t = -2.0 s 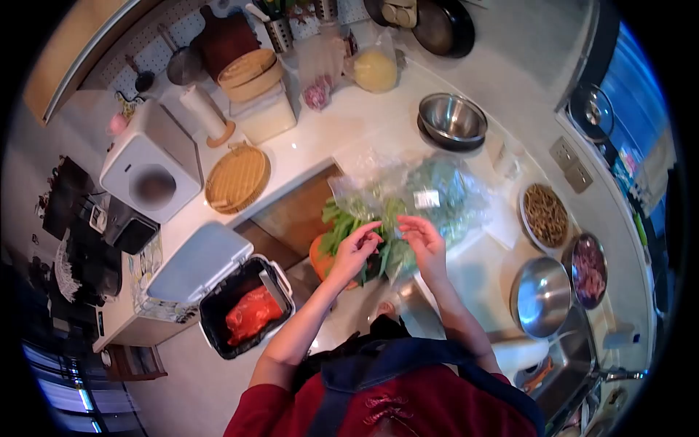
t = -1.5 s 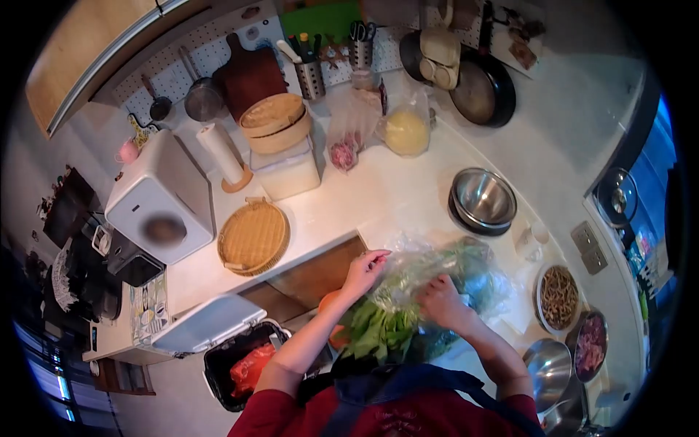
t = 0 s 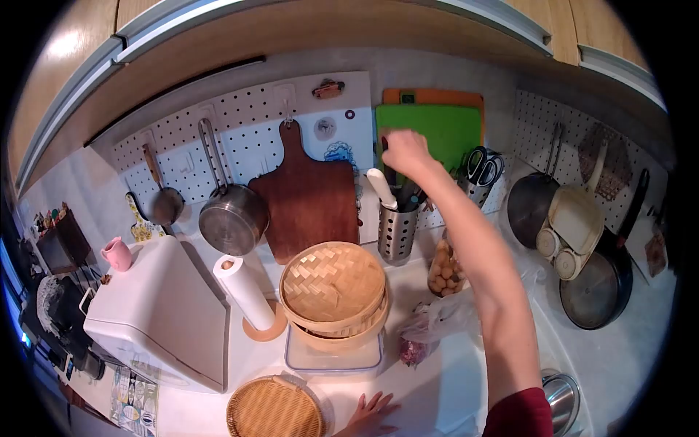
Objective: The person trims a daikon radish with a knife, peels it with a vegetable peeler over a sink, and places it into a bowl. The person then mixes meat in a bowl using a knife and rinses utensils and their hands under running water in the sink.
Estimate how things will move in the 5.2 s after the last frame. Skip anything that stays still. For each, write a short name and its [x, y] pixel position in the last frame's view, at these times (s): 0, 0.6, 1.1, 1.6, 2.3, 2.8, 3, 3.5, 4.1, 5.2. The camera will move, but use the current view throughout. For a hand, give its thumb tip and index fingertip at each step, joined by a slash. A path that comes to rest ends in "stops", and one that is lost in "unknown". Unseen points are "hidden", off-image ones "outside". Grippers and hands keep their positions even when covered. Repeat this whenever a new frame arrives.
black-handled kitchen knife: [393, 180] [514, 157] hidden hidden hidden hidden hidden hidden hidden hidden

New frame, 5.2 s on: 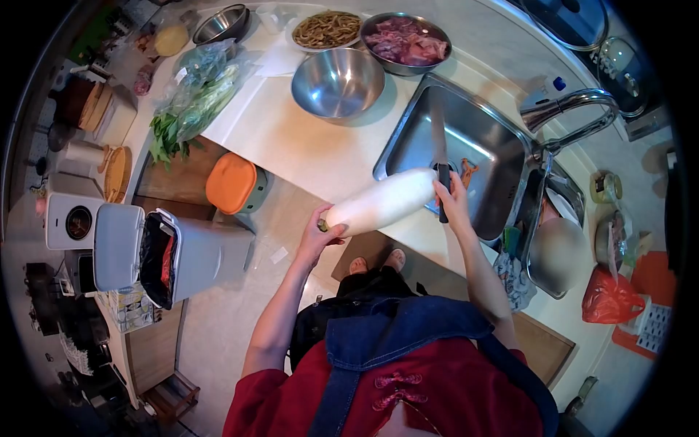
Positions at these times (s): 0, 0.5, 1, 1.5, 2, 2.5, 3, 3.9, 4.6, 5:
black-handled kitchen knife: [441, 151] [380, 135] [380, 208] [379, 205] [358, 178] [339, 172] [338, 174] [341, 176] [337, 165] [334, 168]
large white daikon radish: [380, 203] [355, 203] [362, 203] [371, 191] [344, 175] [330, 166] [330, 166] [327, 175] [333, 160] [333, 160]
left hand: [345, 226]/[333, 207] [331, 234]/[324, 230] [347, 247]/[333, 224] [366, 236]/[338, 203] [341, 216]/[314, 187] [330, 207]/[304, 179] [330, 209]/[303, 179] [306, 213]/[307, 201] [310, 190]/[310, 184] [310, 193]/[310, 185]
right hand: [435, 182]/[438, 177] [392, 169]/[392, 157] [407, 235]/[407, 219] [410, 228]/[408, 213] [389, 202]/[387, 185] [373, 197]/[372, 184] [369, 199]/[367, 186] [371, 200]/[368, 187] [367, 194]/[361, 180] [363, 197]/[358, 183]

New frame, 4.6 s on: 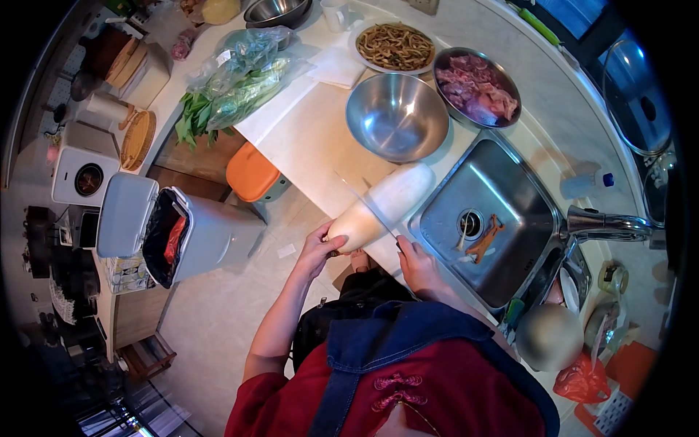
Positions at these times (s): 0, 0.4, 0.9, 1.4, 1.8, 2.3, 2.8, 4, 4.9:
black-handled kitchen knife: [379, 216] [374, 217] [375, 218] [378, 221] [379, 222] [406, 200] [384, 216] [395, 196] [397, 200]
large white daikon radish: [376, 211] [377, 210] [374, 211] [377, 212] [377, 211] [389, 204] [374, 220] [375, 216] [382, 206]
left hand: [344, 235]/[344, 222] [343, 237]/[344, 223] [316, 216]/[310, 207] [308, 150]/[301, 132] [345, 148]/[342, 129] [370, 240]/[360, 197] [356, 268]/[342, 220] [362, 128]/[315, 90] [383, 248]/[355, 200]
right hand: [400, 254]/[399, 240] [396, 256]/[395, 240] [400, 258]/[396, 240] [399, 261]/[397, 245] [397, 261]/[398, 246] [432, 237]/[427, 223] [412, 256]/[409, 243] [439, 219]/[432, 208] [423, 218]/[424, 210]

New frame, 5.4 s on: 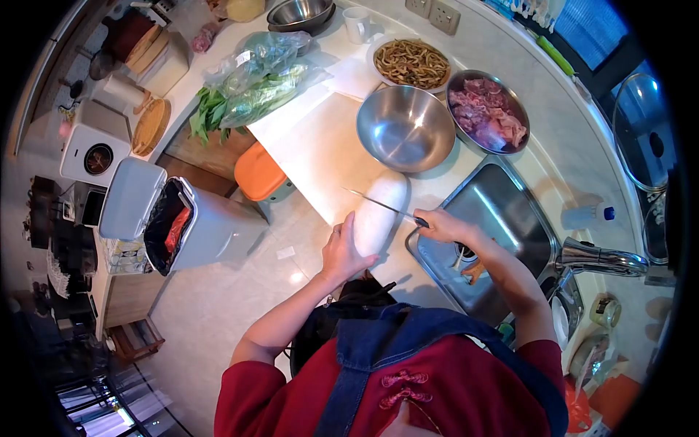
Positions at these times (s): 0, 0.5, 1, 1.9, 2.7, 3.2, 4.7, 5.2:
black-handled kitchen knife: [395, 211] [368, 204] [352, 203] [348, 197] [309, 140] [313, 153] [332, 166] [319, 155]
large white daikon radish: [376, 222] [353, 220] [357, 222] [342, 223] [307, 187] [299, 203] [418, 260] [338, 237]
left hand: [374, 260]/[348, 213] [363, 255]/[326, 218] [365, 261]/[331, 218] [348, 258]/[319, 215] [302, 195]/[311, 179] [278, 197]/[313, 195] [407, 296]/[408, 230] [331, 274]/[327, 217]
right hand: [420, 231]/[420, 223] [397, 217]/[397, 204] [392, 220]/[391, 216] [383, 214]/[381, 209] [338, 164]/[339, 157] [334, 173]/[339, 169] [438, 259]/[431, 243] [347, 184]/[346, 166]

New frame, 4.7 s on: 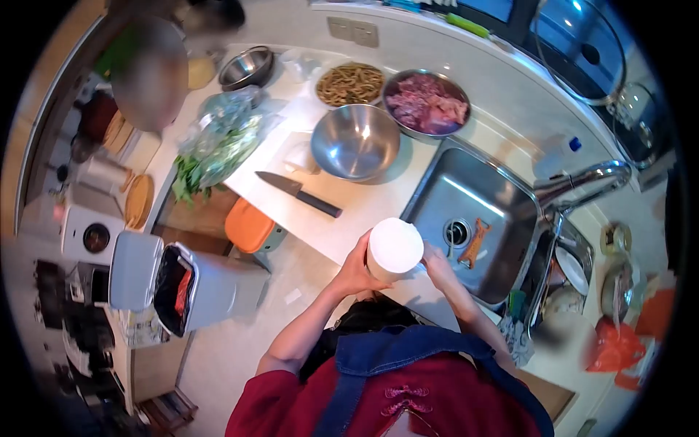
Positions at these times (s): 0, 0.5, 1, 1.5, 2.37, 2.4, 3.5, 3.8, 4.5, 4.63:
black-handled kitchen knife: [294, 190] [286, 187] [391, 190] [483, 266] hidden hidden [548, 276] stops
large white daikon radish: [393, 250] [319, 252] [340, 213] [364, 208] [484, 263] [482, 259] [457, 228] [458, 227] [456, 269] [449, 279]
orange vegetable peeler: [474, 243] [474, 243] [474, 243] [474, 243] [474, 243] [474, 243] [477, 243] [500, 232] [488, 241] [482, 249]
left hand: [394, 286]/[377, 227] [321, 286]/[305, 238] [328, 239]/[326, 196] [357, 236]/[362, 187] [486, 288]/[479, 237] [484, 286]/[477, 235] [439, 226]/[461, 234] [439, 223]/[464, 227] [440, 257]/[466, 259] [434, 265]/[460, 269]
right hand: [414, 245]/[406, 234] [319, 207]/[314, 193] [411, 242]/[396, 232] [466, 300]/[462, 291] [536, 321]/[547, 310] [535, 321]/[547, 309] [470, 245]/[477, 248] [497, 228]/[493, 229] [484, 242]/[485, 230] [479, 251]/[478, 239]

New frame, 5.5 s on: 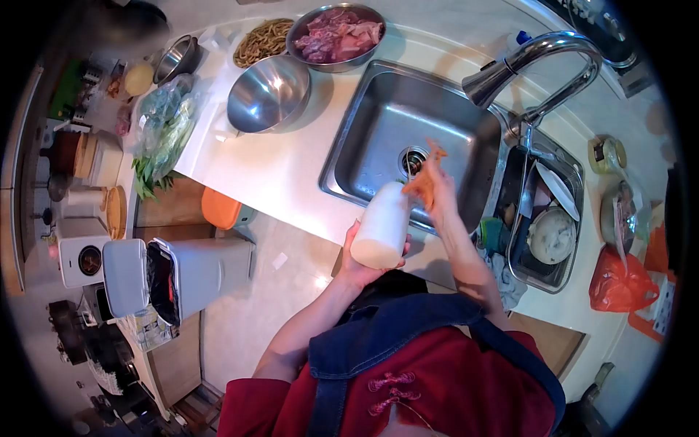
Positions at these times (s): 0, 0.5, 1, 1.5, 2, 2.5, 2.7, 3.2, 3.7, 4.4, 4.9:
large white daikon radish: [383, 226] [386, 231] [384, 236] [386, 231] [386, 238] [391, 233] [389, 243] [391, 235] [393, 237] [380, 224] [376, 224]
orange vegetable peeler: [427, 175] [418, 180] [393, 192] [435, 178] [397, 181] [411, 195] [389, 206] [433, 181] [411, 209] [461, 159] [439, 178]
left hand: [354, 218]/[397, 216] [358, 223]/[395, 222] [361, 225]/[395, 222] [359, 224]/[393, 223] [365, 223]/[396, 225] [372, 222]/[397, 224] [378, 226]/[401, 228] [374, 231]/[392, 224] [377, 231]/[400, 236] [376, 221]/[381, 211] [360, 218]/[365, 205]
right hand: [429, 161]/[424, 165] [419, 164]/[420, 167] [388, 192]/[392, 184] [442, 160]/[439, 164] [396, 172]/[396, 170] [416, 186]/[412, 186] [386, 202]/[389, 193] [439, 161]/[436, 166] [409, 204]/[410, 197] [456, 150]/[459, 153] [448, 163]/[440, 166]

